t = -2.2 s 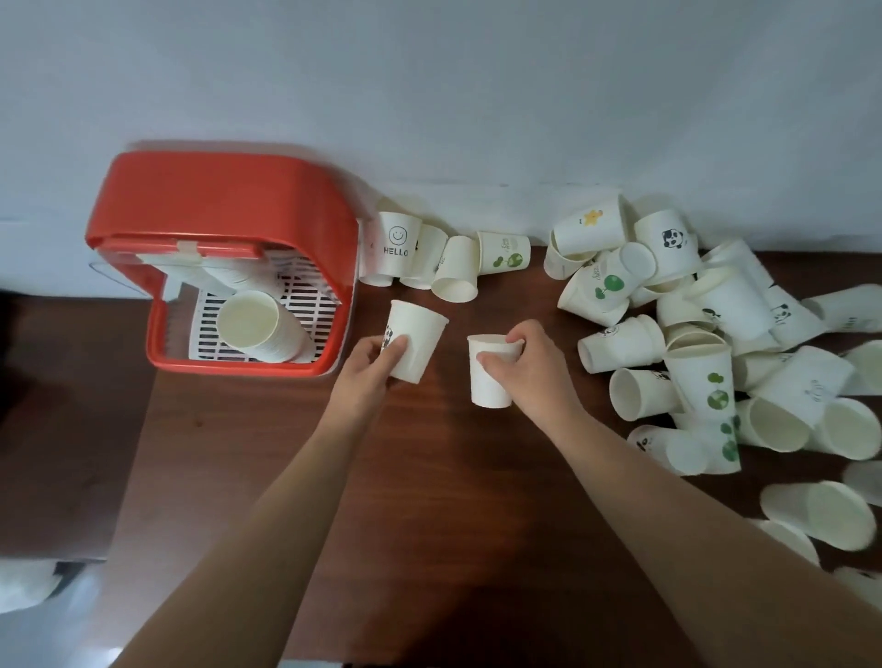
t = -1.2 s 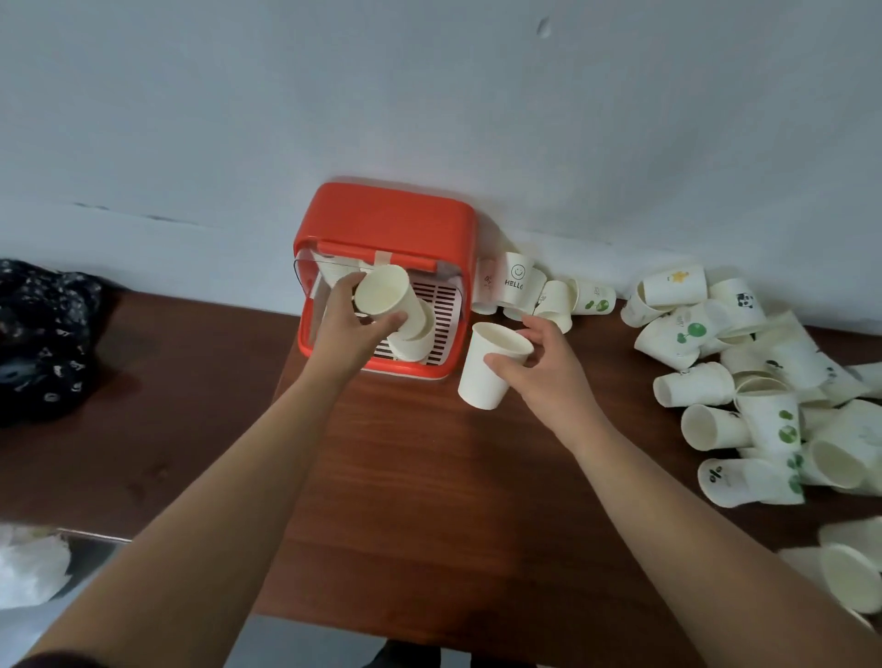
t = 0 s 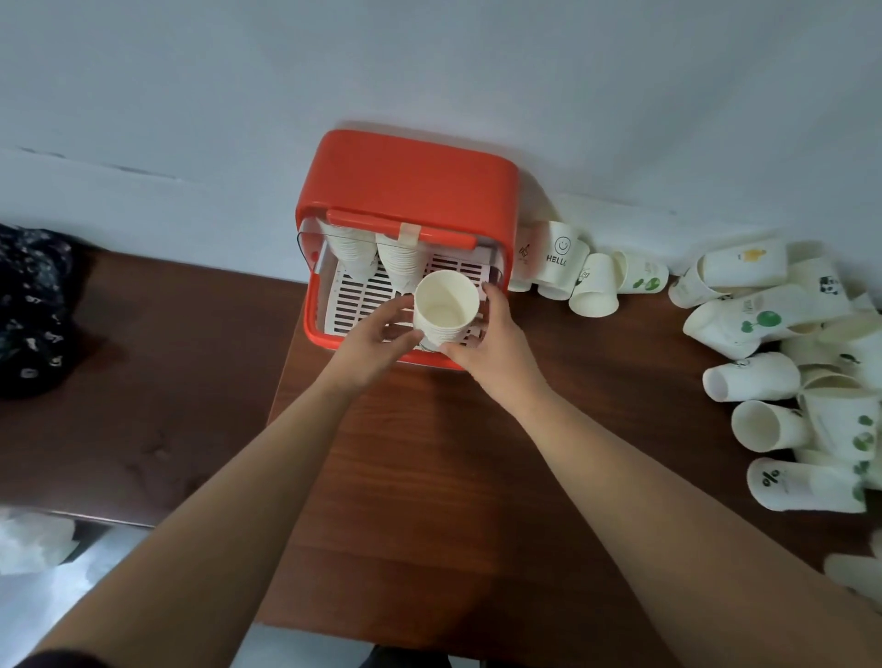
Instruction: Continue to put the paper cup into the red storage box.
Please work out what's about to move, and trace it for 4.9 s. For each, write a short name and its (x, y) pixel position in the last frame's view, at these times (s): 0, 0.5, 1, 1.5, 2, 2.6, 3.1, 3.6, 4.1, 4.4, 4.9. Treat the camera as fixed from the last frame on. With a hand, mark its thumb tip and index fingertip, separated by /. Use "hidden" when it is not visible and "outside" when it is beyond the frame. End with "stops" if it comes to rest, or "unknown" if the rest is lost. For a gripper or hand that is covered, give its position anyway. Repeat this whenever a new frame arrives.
white paper cup: (445, 302) (460, 264) hidden hidden hidden hidden hidden hidden hidden hidden hidden
stack of white paper cups: (444, 322) (457, 282) (457, 267) stops
HELLO smiley paper cup: (555, 253) (555, 253) (555, 253) (555, 253) (559, 247) (565, 289) (419, 331) (350, 292) (357, 307) (345, 320) hidden
white paper cup with small dark figure: (595, 285) (595, 285) (595, 285) (595, 285) (593, 284) (614, 309) (535, 344) (433, 315) (404, 295) (364, 303) (338, 310)
left hand: (421, 333)/(418, 302) (398, 280)/(379, 258) (406, 273)/(381, 254) (434, 336)/(431, 325) (570, 262)/(546, 239) (585, 296)/(554, 249) (438, 350)/(395, 303) (360, 317)/(325, 252) (359, 334)/(349, 285) (334, 324)/(329, 280) (307, 310)/(316, 279)
right hand: (432, 348)/(469, 284) (438, 300)/(474, 271) (443, 273)/(484, 250) (546, 332)/(564, 317) (614, 279)/(622, 297) (628, 311)/(638, 312) (553, 343)/(570, 321) (430, 315)/(464, 291) (393, 303)/(432, 266) (345, 323)/(363, 264) (336, 332)/(347, 279)

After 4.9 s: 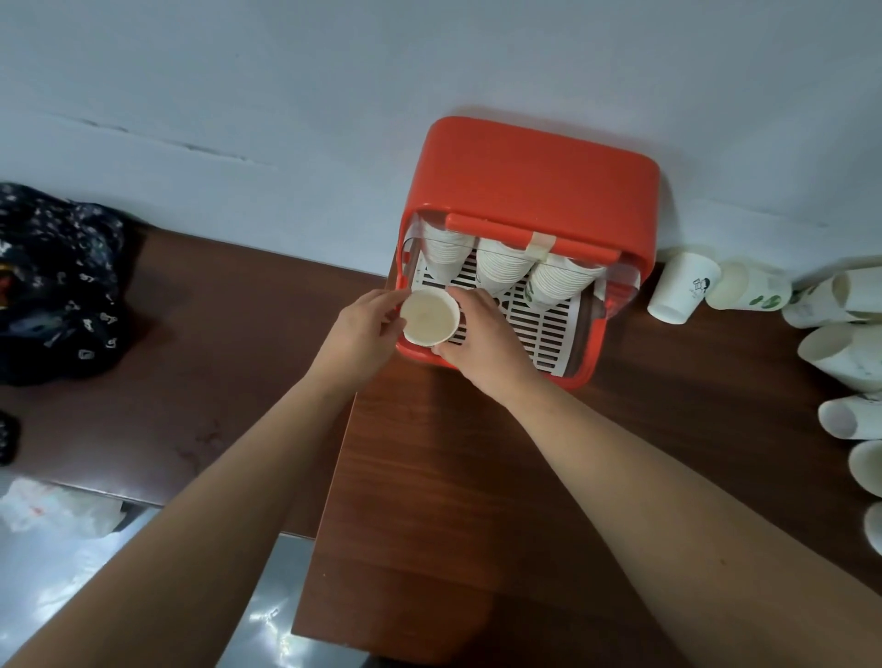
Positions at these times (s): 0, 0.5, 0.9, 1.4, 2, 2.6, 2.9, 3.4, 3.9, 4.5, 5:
white paper cup with small dark figure: (682, 288) (682, 288) (682, 288) (695, 289) (667, 374) (415, 284) (434, 310) (417, 325) hidden hidden hidden
paper cup with green globe print: (751, 288) (751, 288) (751, 288) (731, 297) (715, 342) (545, 322) (505, 308) (445, 291) (434, 309) (429, 315) (429, 315)
left hand: (399, 319)/(409, 284) (458, 346)/(455, 320) (704, 355)/(696, 330) (716, 299)/(678, 270) (683, 390)/(651, 331) (430, 321)/(395, 258) (450, 339)/(424, 272) (402, 288)/(407, 276) (423, 321)/(420, 279) (416, 332)/(408, 300) (710, 369)/(704, 347)
right hand: (432, 346)/(444, 287) (549, 361)/(557, 330) (766, 339)/(774, 333) (757, 322)/(760, 275) (711, 373)/(748, 320) (539, 332)/(571, 284) (496, 319)/(532, 271) (431, 320)/(466, 272) (429, 338)/(445, 290) (477, 352)/(491, 313) (791, 360)/(796, 333)

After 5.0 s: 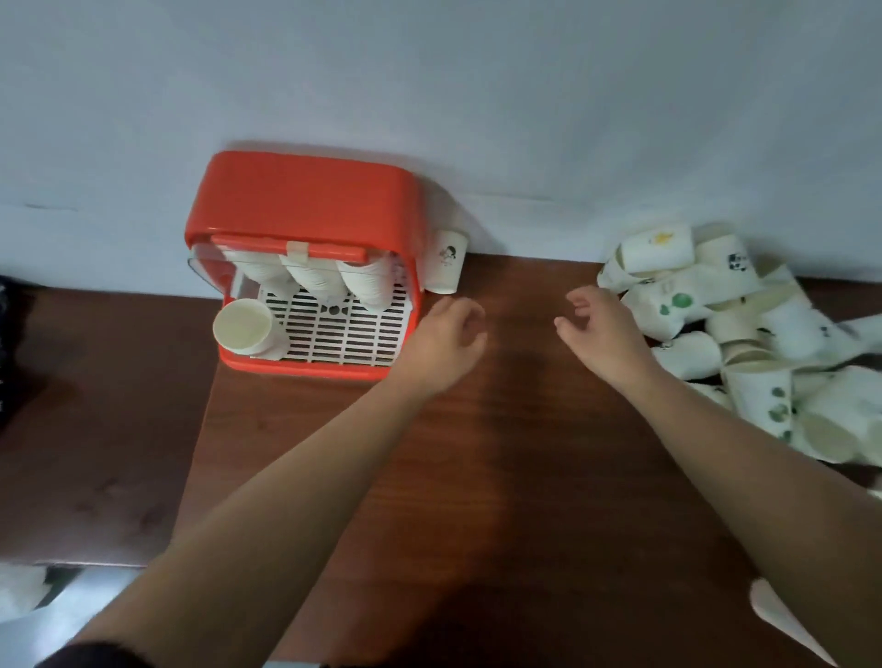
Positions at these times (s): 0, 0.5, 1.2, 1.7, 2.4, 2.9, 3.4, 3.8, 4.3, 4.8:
white paper cup with small dark figure: (445, 262) (457, 244) (512, 278) (323, 367) (234, 321) (232, 319) hidden hidden hidden hidden
paper cup with yellow star: (657, 249) (665, 243) (611, 288) (399, 361) (310, 334) (256, 304) (248, 322) stops
left hand: (481, 338)/(480, 320) (489, 265)/(452, 238) (523, 301)/(500, 245) (328, 345)/(312, 310) (258, 342)/(219, 296) (204, 314)/(215, 299) (231, 341)/(227, 300) (209, 351)/(206, 326) (464, 420)/(459, 406) (770, 481)/(748, 426)
right hand: (558, 320)/(568, 297) (653, 252)/(696, 236) (638, 278)/(641, 279) (401, 344)/(410, 324) (286, 341)/(320, 303) (225, 331)/(254, 277) (239, 350)/(256, 300) (283, 366)/(309, 320) (627, 464)/(656, 416) (851, 466)/(880, 435)

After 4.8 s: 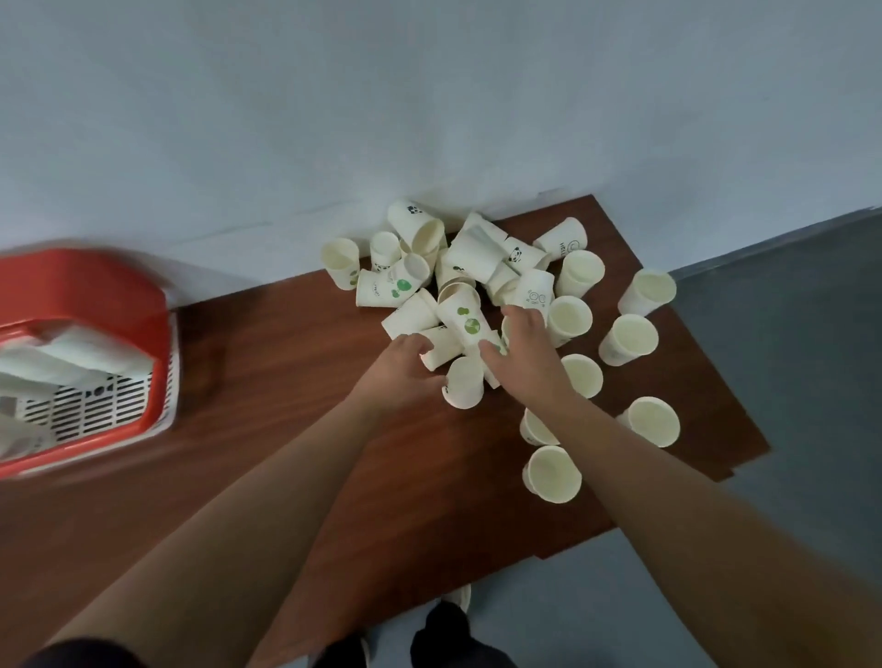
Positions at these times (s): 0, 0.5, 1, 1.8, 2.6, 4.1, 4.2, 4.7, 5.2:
paper cup with percent-like mark: (464, 381) (457, 386) (330, 348) outside outside hidden hidden hidden hidden
paper cup with green globe print: (464, 318) (459, 309) (422, 321) (8, 434) outside outside stops
paper cup with green globe print: (489, 364) (489, 364) (489, 364) (489, 364) (489, 364) (489, 364) (489, 364) (489, 364) (474, 389)
left hand: (446, 380)/(430, 345) (462, 394)/(452, 358) (314, 369)/(300, 362) outside outside outside outside (325, 431)/(318, 405) (457, 415)/(482, 375)
right hand: (483, 344)/(505, 312) (451, 329)/(475, 284) (414, 330)/(438, 297) outside outside (37, 442)/(72, 402) (120, 427)/(154, 387) (454, 431)/(476, 397) (532, 501)/(578, 459)

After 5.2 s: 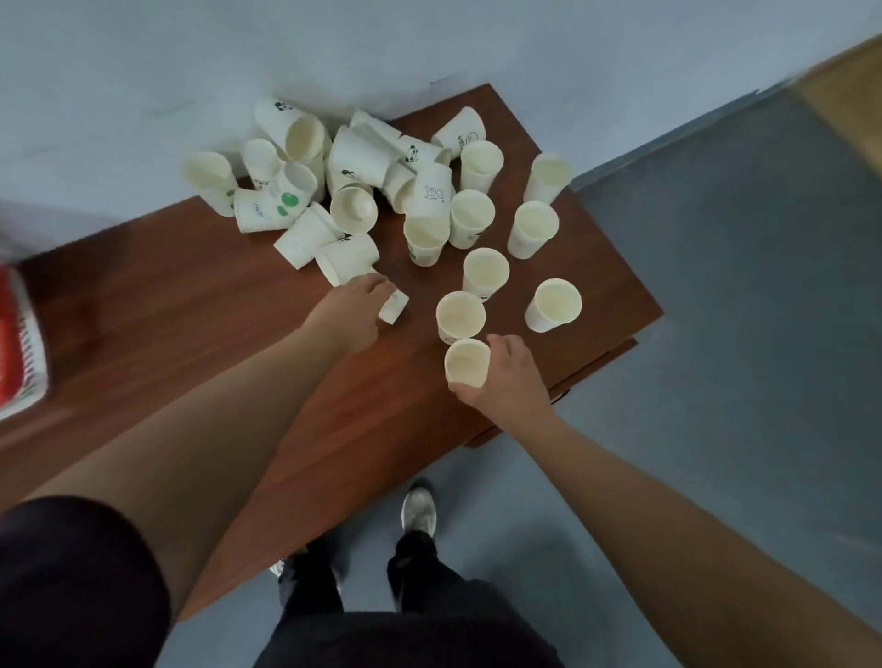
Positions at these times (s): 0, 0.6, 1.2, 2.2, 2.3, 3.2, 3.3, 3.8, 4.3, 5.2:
paper cup with green globe print: (389, 303) (351, 321) outside outside outside hidden hidden hidden hidden hidden
white paper cup with black print: (467, 364) (427, 360) (55, 357) outside outside outside outside outside stops
paper cup with panda face: (347, 259) (347, 259) (347, 259) (347, 259) (347, 259) (347, 259) (347, 259) (347, 259) (347, 259) (334, 272)
left hand: (367, 326)/(388, 282) (362, 333)/(334, 307) outside outside outside outside outside outside (39, 397)/(39, 386) (298, 219)/(275, 183)
right hand: (449, 392)/(490, 347) (418, 383)/(438, 331) (51, 394)/(82, 322) outside outside outside outside outside (185, 316)/(201, 280) (352, 285)/(336, 259)

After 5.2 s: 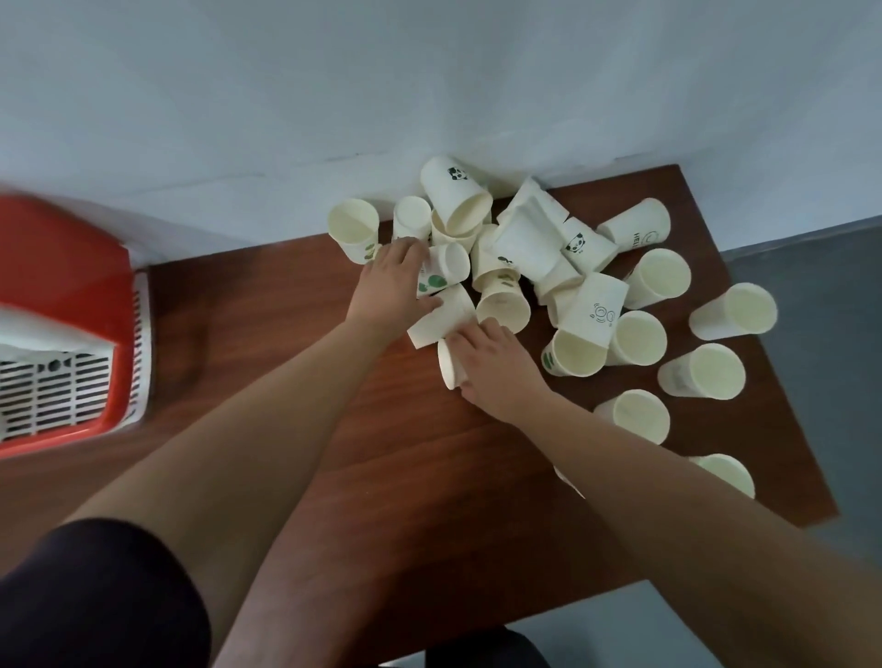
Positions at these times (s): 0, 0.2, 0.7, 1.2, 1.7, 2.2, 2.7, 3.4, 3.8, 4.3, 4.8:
paper cup with green leaf print: (441, 269) (443, 273) (399, 294) (223, 365) outside outside outside hidden hidden hidden hidden
paper cup with panda face: (455, 361) (454, 361) (451, 375) (322, 376) (4, 449) outside outside outside stops
paper cup with dark blue logo: (385, 268) (385, 268) (307, 313) hidden hidden hidden hidden hidden hidden outside outside
left hand: (436, 301)/(422, 254) (437, 302)/(431, 252) (412, 310)/(410, 255) (195, 383)/(186, 355) outside outside outside outside outside (241, 572)/(251, 523) (308, 445)/(292, 404)
right hand: (474, 387)/(463, 351) (463, 392)/(461, 346) (449, 400)/(452, 352) (287, 381)/(316, 338) outside outside outside outside (182, 496)/(211, 440) (293, 578)/(285, 517) (353, 454)/(383, 408)

